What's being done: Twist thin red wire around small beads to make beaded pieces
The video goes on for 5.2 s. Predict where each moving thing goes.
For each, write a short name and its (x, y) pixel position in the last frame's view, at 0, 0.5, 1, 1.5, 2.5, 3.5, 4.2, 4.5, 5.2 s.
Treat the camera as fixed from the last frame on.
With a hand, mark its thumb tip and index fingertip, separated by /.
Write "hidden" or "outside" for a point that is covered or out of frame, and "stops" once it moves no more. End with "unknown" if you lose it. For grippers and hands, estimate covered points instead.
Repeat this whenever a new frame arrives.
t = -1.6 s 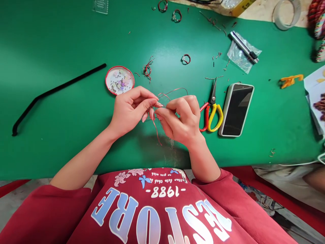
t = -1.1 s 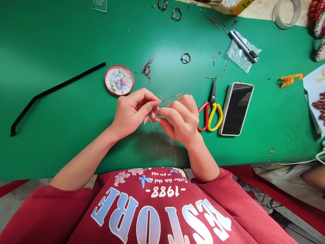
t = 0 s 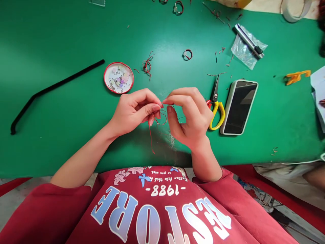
thin red wire piece with beads: (157, 113) (156, 112) (157, 112) (156, 111) (159, 120) (158, 117) (162, 125) (161, 122) (160, 118)
left hand: (167, 105)/(159, 111) (165, 104)/(155, 107) (168, 104)/(157, 110) (167, 103)/(154, 107) (170, 114)/(160, 115) (165, 108)/(157, 112) (175, 119)/(161, 119) (172, 113)/(159, 116) (170, 109)/(158, 114)
right hand: (169, 108)/(163, 105) (163, 108)/(162, 110) (173, 99)/(170, 106) (183, 93)/(181, 98) (163, 120)/(168, 122) (157, 115)/(167, 118) (165, 124)/(175, 123) (157, 120)/(175, 121) (159, 114)/(173, 119)

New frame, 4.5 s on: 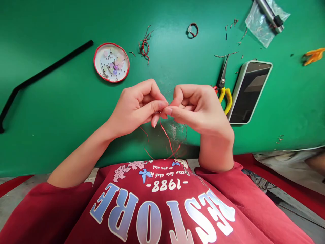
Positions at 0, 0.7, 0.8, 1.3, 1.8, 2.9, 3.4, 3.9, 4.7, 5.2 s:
thin red wire piece with beads: (162, 113) (161, 109) (162, 109) (162, 115) (159, 106) (160, 109) (160, 109) (159, 100) (145, 84) (148, 87)
left hand: (175, 102)/(159, 106) (172, 96)/(158, 103) (173, 99)/(160, 104) (178, 106)/(160, 107) (173, 90)/(154, 100) (170, 100)/(159, 105) (178, 96)/(158, 101) (165, 89)/(151, 96) (150, 68)/(137, 83) (154, 70)/(142, 81)
right hand: (157, 110)/(178, 111) (159, 103)/(175, 109) (158, 108)/(175, 112) (164, 117)/(179, 117) (163, 98)/(162, 111) (165, 105)/(167, 108) (159, 103)/(176, 105) (157, 98)/(159, 105) (182, 86)/(175, 89) (161, 92)/(152, 84)

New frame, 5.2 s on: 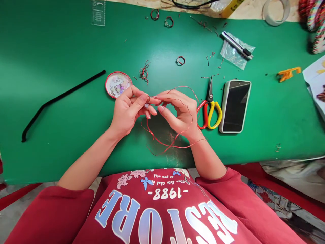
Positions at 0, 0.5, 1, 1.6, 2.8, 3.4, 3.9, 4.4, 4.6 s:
thin red wire piece with beads: (148, 103) (147, 100) (148, 102) (142, 100) (144, 102) (149, 106) stops
left hand: (151, 92)/(143, 99) (151, 89)/(140, 97) (151, 92)/(141, 99) (144, 86)/(134, 99) (148, 88)/(139, 98) (153, 96)/(145, 102) (151, 94)/(145, 98) stops
right hand: (158, 107)/(151, 100) (161, 99)/(158, 99) (162, 101)/(165, 108) (177, 93)/(181, 101) (159, 109)/(156, 116) (153, 107)/(151, 110) (151, 109)/(158, 108) (156, 106)/(157, 106) (157, 105)/(160, 107)

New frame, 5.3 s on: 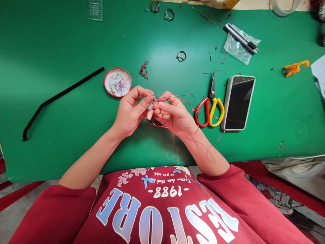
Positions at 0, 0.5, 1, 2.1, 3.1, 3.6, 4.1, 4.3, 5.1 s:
thin red wire piece with beads: (152, 105) (153, 105) (152, 101) (153, 100) (156, 103) (156, 103) (158, 104) stops
left hand: (156, 96)/(150, 100) (158, 100)/(153, 100) (155, 94)/(155, 91) (153, 94)/(155, 92) (155, 98)/(161, 94) (156, 98)/(161, 93) (160, 99)/(162, 94) (159, 98)/(161, 93) (164, 103)/(163, 98)
right hand: (159, 103)/(161, 100) (164, 100)/(166, 95) (173, 86)/(179, 85) (173, 95)/(172, 87) (166, 110)/(165, 108) (166, 108)/(164, 109) (176, 106)/(176, 104) (173, 109)/(170, 106) (164, 100)/(163, 98)

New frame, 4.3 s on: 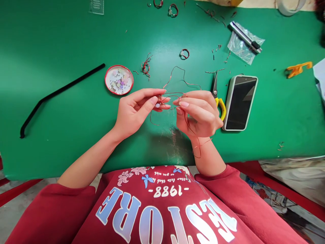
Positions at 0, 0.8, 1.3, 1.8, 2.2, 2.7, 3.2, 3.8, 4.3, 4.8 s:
left hand: (162, 96)/(164, 92) (166, 101)/(165, 97) (165, 101)/(161, 98) (169, 105)/(163, 102) (168, 103)/(164, 100) (160, 105)/(165, 96) (160, 99)/(163, 94) (157, 101)/(166, 95) (154, 104)/(166, 97) (153, 103)/(166, 95)
right hand: (176, 108)/(173, 104) (167, 99)/(165, 96) (186, 93)/(185, 92) (204, 91)/(204, 89) (198, 105)/(204, 98) (190, 111)/(186, 109) (165, 119)/(161, 120) (164, 109)/(163, 102) (164, 115)/(162, 107) (161, 117)/(157, 112)

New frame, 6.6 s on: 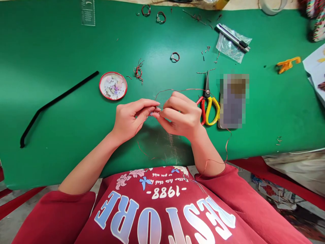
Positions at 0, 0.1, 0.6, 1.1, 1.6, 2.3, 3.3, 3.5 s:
thin red wire piece with beads: (156, 110) (157, 112) (155, 119) (155, 119) (155, 112) (152, 115) (149, 107) (151, 107)
left hand: (155, 108)/(161, 106) (156, 111)/(162, 110) (159, 111)/(160, 113) (157, 114)/(162, 117) (159, 111)/(158, 111) (162, 109)/(156, 109) (152, 99)/(151, 102) (153, 100)/(152, 101)
right hand: (151, 118)/(164, 119) (150, 118)/(162, 118) (160, 125)/(158, 123) (154, 125)/(162, 126) (153, 111)/(161, 119) (151, 114)/(158, 116) (156, 105)/(163, 109) (152, 103)/(153, 104)

